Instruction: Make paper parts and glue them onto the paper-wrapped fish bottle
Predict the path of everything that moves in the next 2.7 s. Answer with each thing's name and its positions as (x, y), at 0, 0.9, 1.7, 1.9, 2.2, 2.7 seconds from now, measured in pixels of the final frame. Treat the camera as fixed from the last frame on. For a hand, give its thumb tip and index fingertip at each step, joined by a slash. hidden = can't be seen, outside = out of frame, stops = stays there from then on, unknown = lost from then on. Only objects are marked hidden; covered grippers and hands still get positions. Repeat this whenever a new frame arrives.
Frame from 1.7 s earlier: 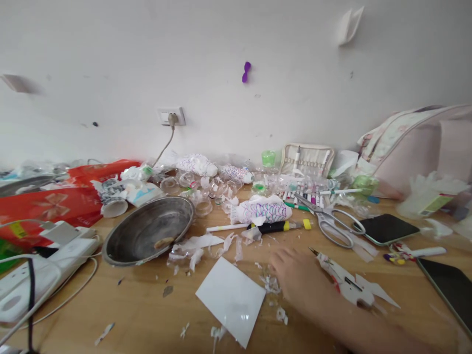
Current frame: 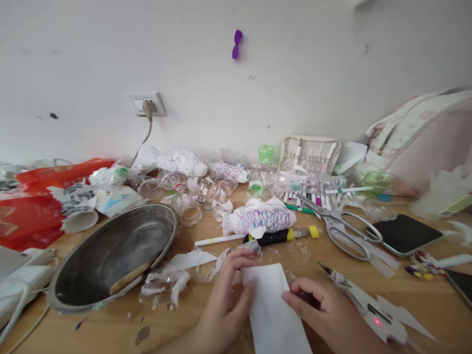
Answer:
white paper sheet: (273, 310) (284, 291) (284, 280) stops
left hand: (254, 284)/(256, 272) (251, 277)/(254, 278) (272, 313)/(270, 310) (273, 311)/(272, 310) (272, 307)/(272, 309) (272, 307)/(274, 311)
right hand: (282, 293)/(297, 312) (313, 258)/(323, 272) (276, 322)/(275, 332) (276, 322)/(272, 333) stops

